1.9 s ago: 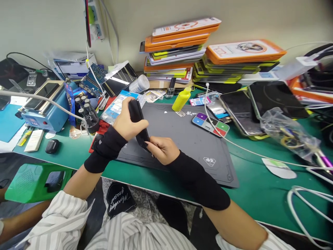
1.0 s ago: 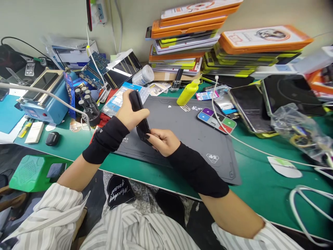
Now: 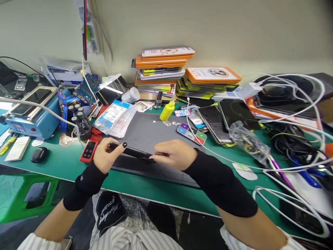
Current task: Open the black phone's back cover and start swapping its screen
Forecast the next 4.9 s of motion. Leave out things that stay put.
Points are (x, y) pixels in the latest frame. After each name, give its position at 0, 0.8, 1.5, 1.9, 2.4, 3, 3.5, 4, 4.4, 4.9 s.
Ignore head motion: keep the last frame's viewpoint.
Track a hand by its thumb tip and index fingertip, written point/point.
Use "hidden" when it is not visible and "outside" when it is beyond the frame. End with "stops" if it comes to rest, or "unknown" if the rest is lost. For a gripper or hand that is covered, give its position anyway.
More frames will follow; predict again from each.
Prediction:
black phone with round camera: (132, 153) (138, 138) (139, 143) (139, 143) (138, 142) (137, 142) (137, 143) (140, 146) stops
metal razor blade: (167, 123) (167, 123) (167, 123) (165, 123) (162, 126) (145, 129) (142, 132) (139, 132) (139, 129) (138, 120)
left hand: (126, 145)/(119, 148) (136, 133)/(139, 137) (127, 123)/(152, 129) (128, 123)/(152, 129) (127, 124)/(152, 130) (127, 130)/(154, 138) (128, 132)/(152, 136) (129, 135)/(157, 141) (127, 132)/(155, 143) (128, 126)/(155, 135)
right hand: (150, 157)/(163, 157) (184, 138)/(200, 133) (172, 129)/(179, 126) (165, 124)/(168, 123) (167, 128)/(166, 125) (154, 130)/(149, 129) (150, 130)/(148, 132) (148, 129)/(145, 130) (140, 130)/(148, 131) (138, 123)/(140, 122)

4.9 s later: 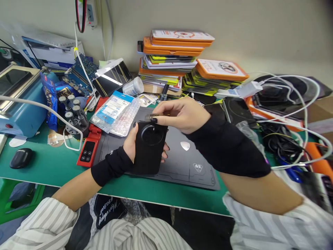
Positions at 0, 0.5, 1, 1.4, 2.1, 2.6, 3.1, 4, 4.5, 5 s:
black phone with round camera: (149, 148) (150, 151) (150, 154) (148, 151) (148, 150) (148, 151) (148, 152) (153, 209) outside outside
metal razor blade: (153, 119) (155, 123) (156, 126) (151, 120) (154, 121) (155, 122) (153, 121) (174, 170) (186, 216) (186, 225)
yellow squeeze bottle: (176, 105) (176, 105) (176, 105) (176, 105) (182, 122) (190, 130) (189, 118) (184, 110) stops
left hand: (137, 124)/(167, 135) (140, 126)/(166, 144) (142, 128)/(168, 143) (139, 125)/(163, 134) (141, 124)/(166, 135) (140, 126)/(166, 138) (140, 126)/(166, 138) (153, 165)/(181, 216) (166, 210)/outside (162, 216)/outside
right hand: (155, 123)/(156, 121) (157, 127)/(163, 125) (158, 133)/(165, 127) (183, 113)/(194, 121) (183, 129)/(184, 119) (188, 133)/(190, 122) (185, 126)/(187, 116) (191, 163)/(190, 170) (186, 218)/(197, 216) (186, 229)/(200, 226)

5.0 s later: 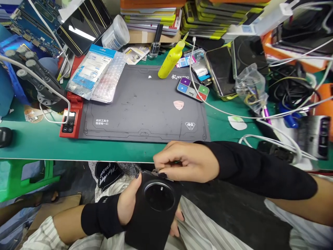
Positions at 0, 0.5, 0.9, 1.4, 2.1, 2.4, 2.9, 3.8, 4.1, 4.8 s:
black phone with round camera: (153, 212) (148, 209) (148, 207) (149, 208) (150, 208) (150, 208) (152, 209) (143, 182) (131, 123) (146, 117)
metal razor blade: (162, 174) (161, 177) (158, 174) (158, 173) (160, 174) (160, 173) (161, 175) (151, 92) (147, 86) (149, 87)
left hand: (142, 170)/(179, 219) (139, 173)/(168, 206) (139, 169)/(169, 212) (139, 169)/(171, 213) (140, 169)/(170, 208) (140, 170)/(171, 209) (140, 172)/(173, 211) (128, 144)/(165, 174) (121, 91)/(149, 106) (152, 111)/(145, 109)
right hand: (161, 177)/(175, 173) (161, 180)/(174, 176) (159, 177)/(171, 173) (157, 175)/(170, 174) (154, 174)/(165, 175) (155, 174)/(165, 175) (156, 176)/(165, 177) (153, 90)/(161, 91) (153, 84)/(155, 79) (182, 108)/(184, 103)

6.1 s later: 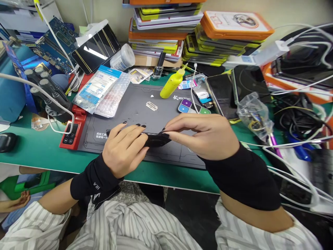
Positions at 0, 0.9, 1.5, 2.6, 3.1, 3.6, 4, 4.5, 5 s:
black phone with round camera: (143, 139) (147, 139) (149, 136) (149, 136) (144, 125) (136, 130) (142, 130) (147, 125) (147, 125)
thin metal pry pick: (163, 132) (166, 134) (178, 131) (176, 143) (170, 122) (129, 120) hidden hidden hidden
left hand: (142, 150)/(145, 136) (144, 151)/(145, 136) (147, 147)/(146, 130) (148, 145)/(149, 125) (156, 137)/(131, 118) (132, 131)/(125, 111) (143, 141)/(137, 114) (158, 126)/(138, 109) (160, 127)/(139, 109)
right hand: (168, 132)/(169, 136) (170, 132)/(170, 136) (178, 132)/(178, 135) (170, 144)/(167, 144) (168, 113)/(169, 117) (149, 115)/(155, 119) (149, 119)/(165, 118) (149, 112)/(166, 111) (161, 114)/(174, 113)

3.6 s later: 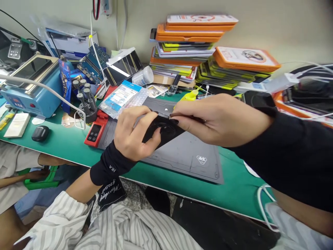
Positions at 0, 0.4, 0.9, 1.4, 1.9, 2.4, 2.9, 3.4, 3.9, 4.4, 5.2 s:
black phone with round camera: (161, 131) (166, 132) (169, 128) (169, 129) (172, 129) (168, 127) (171, 127) (173, 127) (172, 124) (172, 121) (164, 118)
thin metal pry pick: (171, 118) hidden hidden hidden hidden hidden hidden hidden hidden hidden (167, 90)
left hand: (156, 132)/(155, 115) (164, 142)/(165, 118) (177, 131)/(164, 115) (179, 133)/(166, 115) (181, 133)/(165, 115) (179, 128)/(165, 113) (179, 127)/(167, 112) (180, 128)/(170, 112) (182, 126)/(170, 109) (183, 127)/(172, 108) (180, 127)/(159, 99)
right hand: (175, 120)/(178, 124) (175, 123)/(186, 124) (174, 118)/(187, 119) (185, 120)/(194, 121) (190, 121)/(193, 125) (181, 117)/(196, 115) unknown

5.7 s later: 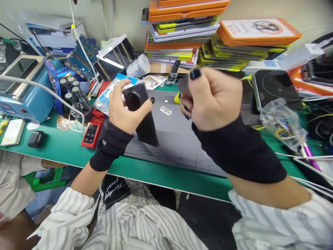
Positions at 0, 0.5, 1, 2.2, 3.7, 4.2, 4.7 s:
black phone with round camera: (143, 115) (146, 121) (145, 121) (177, 129) (178, 139) (172, 137) (173, 137)
thin metal pry pick: (184, 85) (171, 147) (170, 144) (236, 138) hidden hidden hidden
left hand: (153, 101)/(132, 83) (146, 102)/(134, 99) (146, 103)/(128, 106) (187, 136)/(167, 101) (199, 152)/(177, 108) (183, 149)/(172, 102) (184, 151)/(172, 105)
right hand: (192, 74)/(194, 99) (180, 148)/(175, 152) (176, 145)/(170, 149) (231, 141)/(219, 139) (195, 150)/(206, 157) (190, 151)/(206, 163) (194, 152)/(203, 165)

